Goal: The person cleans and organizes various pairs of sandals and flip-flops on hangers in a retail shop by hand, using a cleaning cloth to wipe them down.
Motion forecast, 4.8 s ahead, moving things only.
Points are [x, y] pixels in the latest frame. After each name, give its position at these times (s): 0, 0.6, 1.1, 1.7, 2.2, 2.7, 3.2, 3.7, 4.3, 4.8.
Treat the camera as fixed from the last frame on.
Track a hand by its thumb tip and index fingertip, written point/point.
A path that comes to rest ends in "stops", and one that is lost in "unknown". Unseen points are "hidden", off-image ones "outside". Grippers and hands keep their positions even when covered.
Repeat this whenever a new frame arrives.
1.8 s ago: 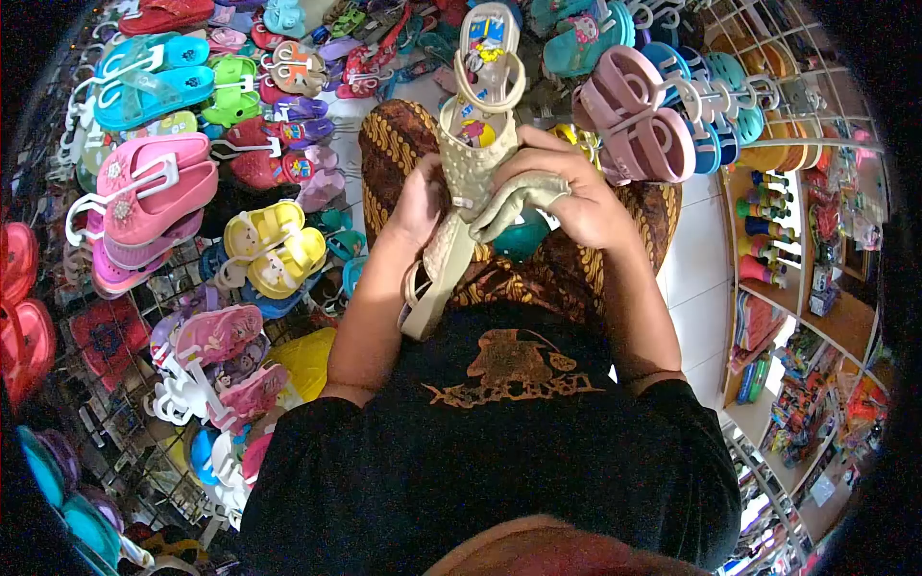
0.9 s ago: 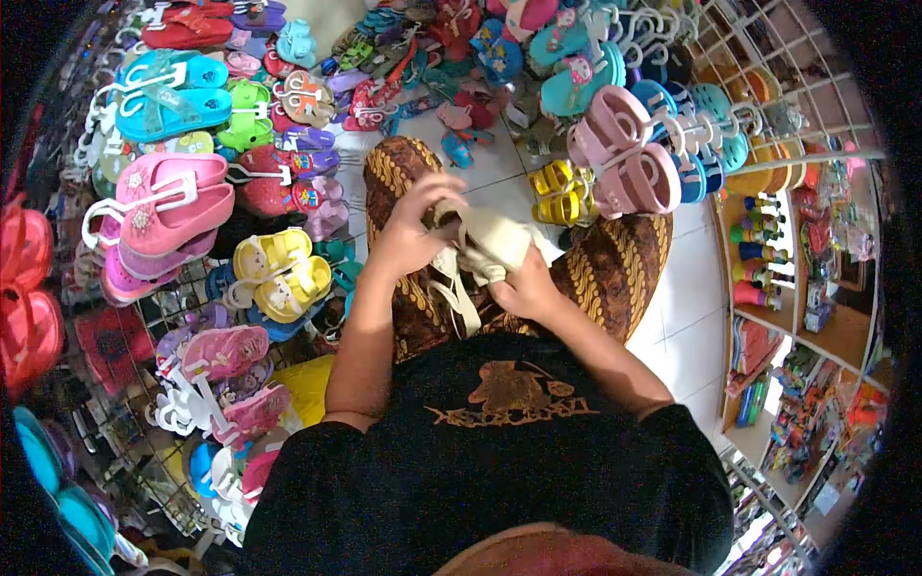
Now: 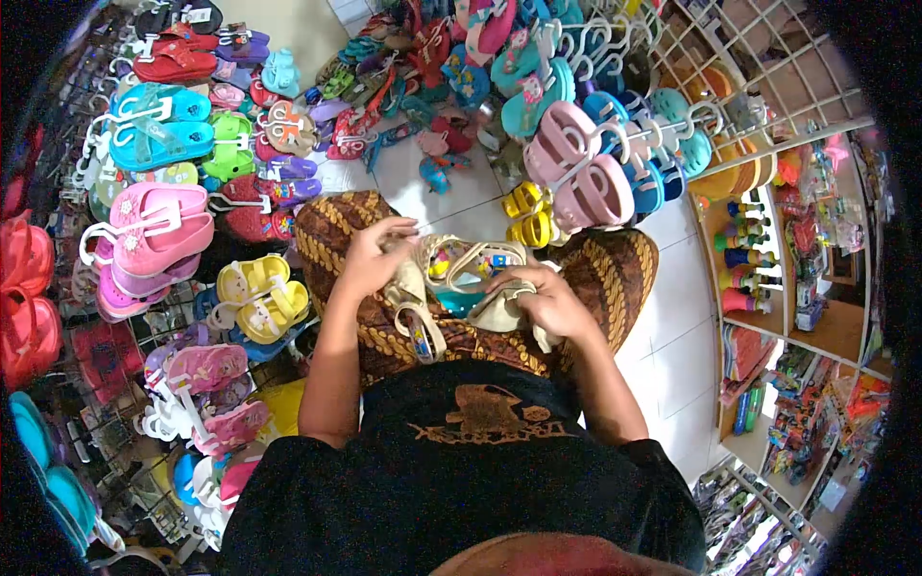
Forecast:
cream quilted child's sandal: [468, 262] [423, 228] [417, 195] [385, 121] [352, 96] [346, 93] [340, 90] [359, 92] [406, 177] [467, 245]
cream quilted child's sandal: [413, 310] [408, 297] [375, 218] [356, 151] [330, 107] [328, 105] [326, 104] [344, 123] [346, 231] [400, 286]
beige cleaning cloth: [504, 307] [454, 345] [422, 314] [435, 201] [423, 216] [434, 228] [413, 220] [413, 220] hidden hidden
white plastic sandal hanger: hidden hidden hidden hidden [405, 225] [407, 220] [410, 212] [415, 201] [461, 285] [504, 283]
left hand: [418, 244]/[415, 225] [376, 224]/[393, 215] [361, 167]/[363, 167] [361, 111]/[357, 113] [326, 87]/[324, 91] unknown
right hand: [520, 303]/[494, 290] [468, 314]/[445, 306] [455, 289]/[435, 288] [449, 198]/[443, 198] [424, 246]/[427, 245] [415, 239]/[421, 234] [411, 215]/[417, 214] [428, 206]/[433, 206] [491, 235]/[495, 226] [502, 187]/[496, 178]

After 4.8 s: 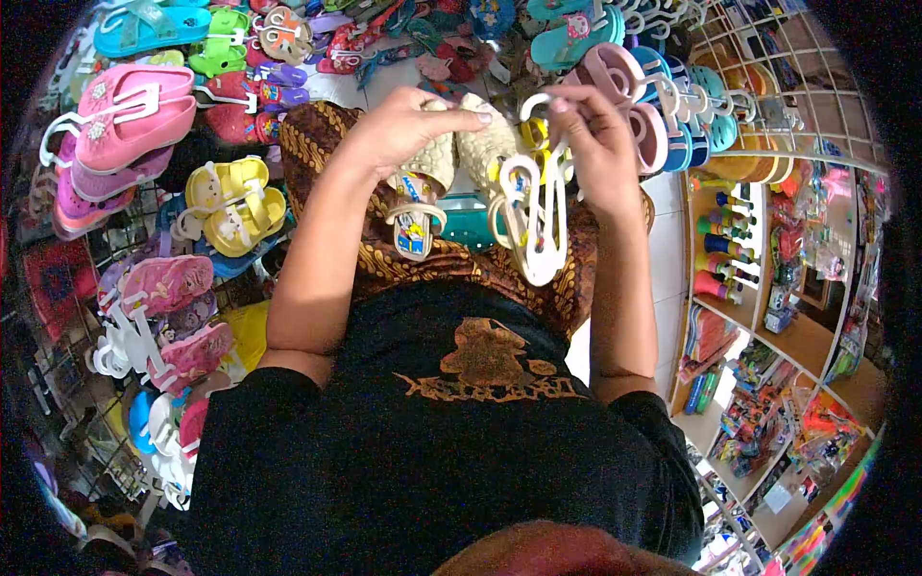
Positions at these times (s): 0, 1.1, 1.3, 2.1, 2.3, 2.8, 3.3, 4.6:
cream quilted child's sandal: [493, 158] [496, 186] [500, 187] [485, 194] [488, 177] [507, 214] [501, 250] [555, 247]
cream quilted child's sandal: [419, 187] [413, 170] [407, 168] [405, 173] [405, 166] [427, 175] [412, 203] [452, 172]
white plastic sandal hanger: [540, 202] [476, 213] [495, 207] [463, 218] [524, 231] [474, 211] [479, 209] [528, 194]
left hand: [478, 125]/[474, 127] [471, 115]/[468, 119] [470, 122]/[463, 127] [465, 122]/[463, 130] [468, 116]/[458, 125] [483, 126]/[471, 136] [483, 168]/[467, 171] [453, 98]/[468, 95]
right hand: [552, 103]/[543, 93] [507, 130]/[508, 128] [517, 122]/[517, 120] [515, 141]/[522, 132] [551, 123]/[540, 115] [502, 118]/[503, 113] [520, 120]/[528, 113] [554, 108]/[564, 103]

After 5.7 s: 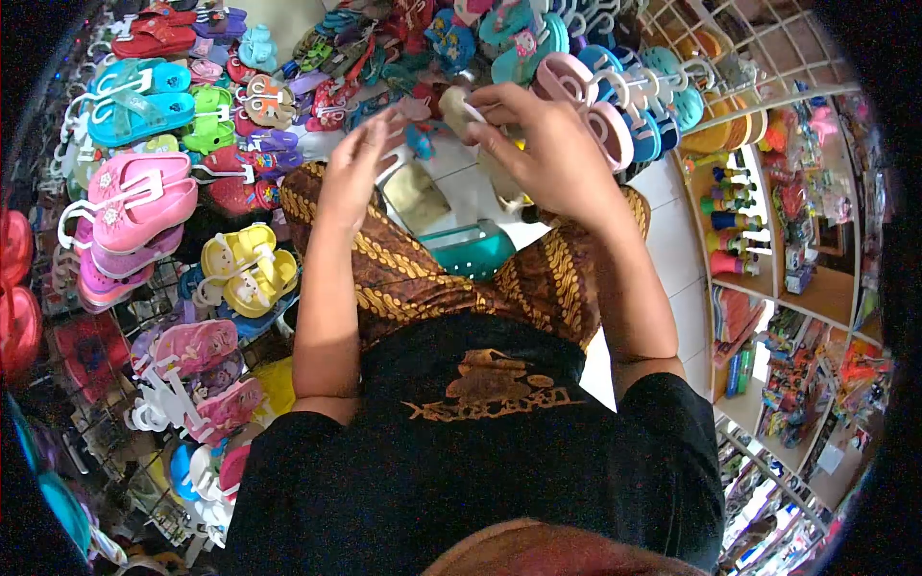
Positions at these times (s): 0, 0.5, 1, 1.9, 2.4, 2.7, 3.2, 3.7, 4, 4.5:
cream quilted child's sandal: [490, 151] [503, 112] hidden hidden hidden hidden hidden hidden hidden hidden
cream quilted child's sandal: [461, 115] [438, 107] [452, 136] [426, 162] [430, 152] [430, 152] [426, 156] [429, 154] [428, 153] [413, 154]
white plastic sandal hanger: [473, 114] [476, 102] [446, 93] [414, 153] [417, 148] [417, 148] [414, 148] [417, 145] [414, 143] [399, 142]
bunch of turquoise and purple sandals on hangers: [526, 43] [526, 43] [526, 43] [526, 43] [526, 43] [526, 43] [526, 43] [494, 16] [486, 17] [433, 14]
left hand: [379, 122]/[393, 113] [352, 97]/[369, 94] [473, 115]/[483, 90] [424, 147]/[425, 140] [430, 146]/[429, 137] [428, 143]/[430, 133] [429, 145]/[429, 136] [430, 144]/[430, 136] [431, 142]/[427, 138] [412, 134]/[409, 135]
right hand: [479, 129]/[479, 103] [491, 51]/[489, 37] [461, 88]/[449, 67] outside outside outside outside outside outside outside

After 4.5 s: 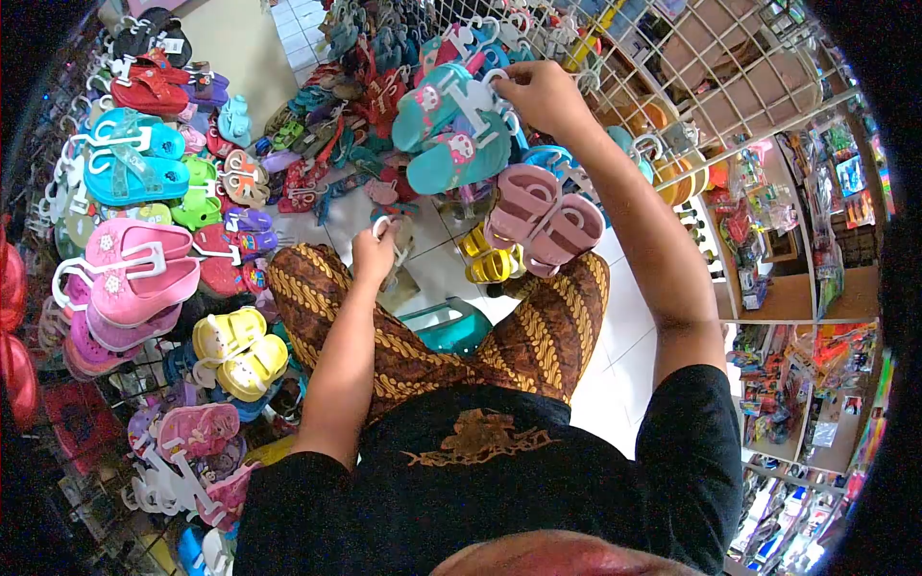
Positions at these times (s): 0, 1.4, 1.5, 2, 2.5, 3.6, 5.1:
cream quilted child's sandal: [398, 242] [301, 223] [302, 219] [314, 212] [322, 206] [349, 218] [360, 222]
white plastic sandal hanger: [385, 230] [297, 229] [300, 229] [311, 224] [318, 220] [342, 221] [351, 220]
bunch of turquoise and purple sandals on hangers: [454, 130] [352, 226] [351, 220] [383, 251] [395, 261] stops
dark brown sandals on hanger: hidden [551, 110] [551, 110] [551, 110] [551, 110] [551, 110] [510, 114]
left hand: [397, 224]/[393, 224] [283, 220]/[283, 219] [285, 219]/[282, 219] [298, 214]/[298, 217] [305, 210]/[305, 214] [333, 200]/[336, 205] [344, 198]/[349, 210]
right hand: [493, 83]/[501, 80] [376, 223]/[378, 223] [380, 228]/[381, 229] [417, 273]/[415, 273] [427, 293]/[429, 286] [464, 168]/[459, 168] [536, 82]/[534, 72]

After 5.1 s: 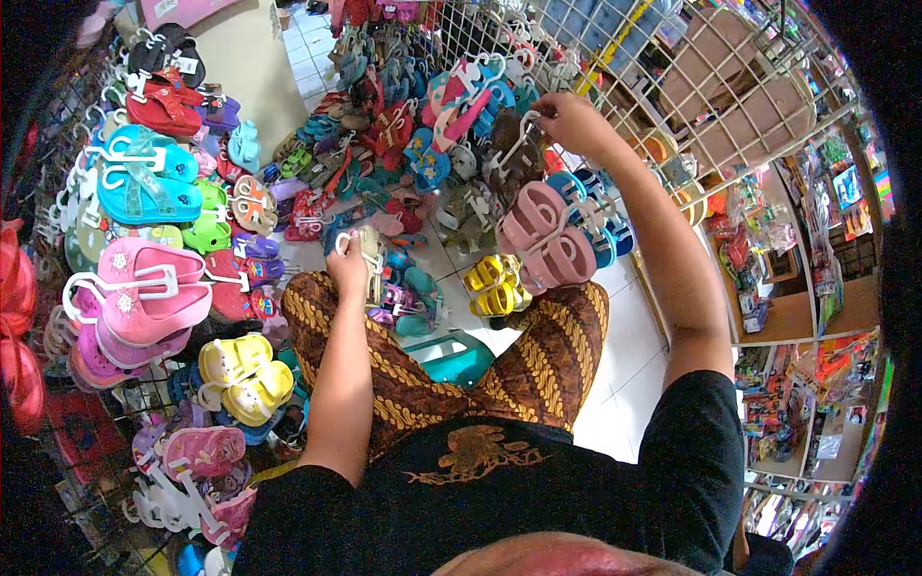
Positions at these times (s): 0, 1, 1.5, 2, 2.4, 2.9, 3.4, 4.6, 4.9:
cream quilted child's sandal: hidden [466, 219] [501, 213] [525, 221] [527, 215] [516, 231] [537, 224] [587, 287] [609, 241]
cream quilted child's sandal: [369, 255] [413, 216] [458, 182] [495, 189] [510, 182] [491, 215] [467, 223] [511, 273] [547, 195]
white plastic sandal hanger: [360, 253] [433, 196] [481, 180] [514, 186] [522, 185] [501, 211] [495, 220] [570, 270] [612, 217]
dark brown sandals on hanger: [516, 151] [525, 149] [525, 149] [509, 146] [501, 152] [499, 164] [543, 157] stops
left hand: [353, 231]/[358, 243] [458, 184]/[451, 185] [501, 87]/[513, 108] [533, 138]/[534, 114] [526, 134]/[519, 108] [527, 127]/[524, 109] [460, 248]/[464, 181] [511, 350]/[498, 236] [506, 187]/[498, 139]
right hand: [542, 120]/[539, 111] [445, 253]/[475, 194] [469, 246]/[472, 221] [487, 245]/[488, 237] [494, 231]/[498, 222] [493, 246]/[498, 235] [513, 260]/[506, 241] [616, 215]/[582, 235] [691, 146]/[665, 165]

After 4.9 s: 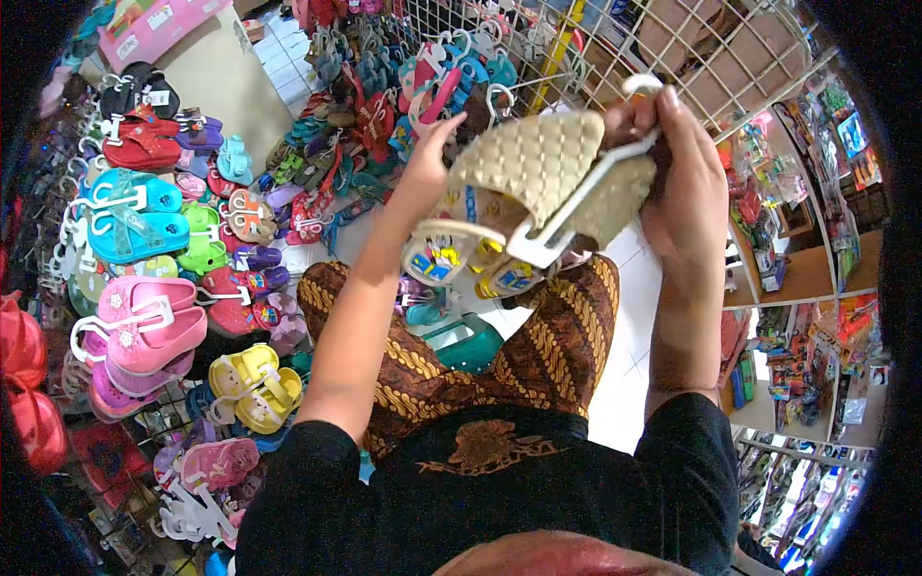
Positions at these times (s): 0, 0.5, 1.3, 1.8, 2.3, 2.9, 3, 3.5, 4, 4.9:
cream quilted child's sandal: [583, 216] [560, 154] [485, 124] [499, 129] [507, 135] hidden hidden hidden hidden hidden
cream quilted child's sandal: [504, 173] [500, 100] [429, 93] [466, 111] [475, 116] hidden hidden hidden hidden hidden
white plastic sandal hanger: [583, 187] [549, 120] [476, 93] [485, 113] [492, 106] hidden hidden hidden hidden hidden
dark brown sandals on hanger: [487, 108] [427, 132] [347, 173] [331, 187] [465, 159] [487, 142] [485, 146] stops
left hand: [481, 167]/[467, 117] [502, 135]/[498, 98] [293, 139]/[292, 129] [286, 156]/[285, 141] [446, 110]/[452, 97] [485, 91]/[493, 77] [485, 89]/[493, 76] [485, 96]/[494, 83] [488, 101]/[489, 83] [319, 201]/[321, 203]
right hand: [667, 93]/[639, 120] [635, 61]/[609, 77] [535, 37]/[500, 50] [510, 71]/[497, 82] [502, 94]/[508, 90] [506, 87]/[512, 80] [510, 88]/[516, 79] [512, 100]/[511, 87] [516, 102]/[512, 89] [430, 302]/[437, 302]

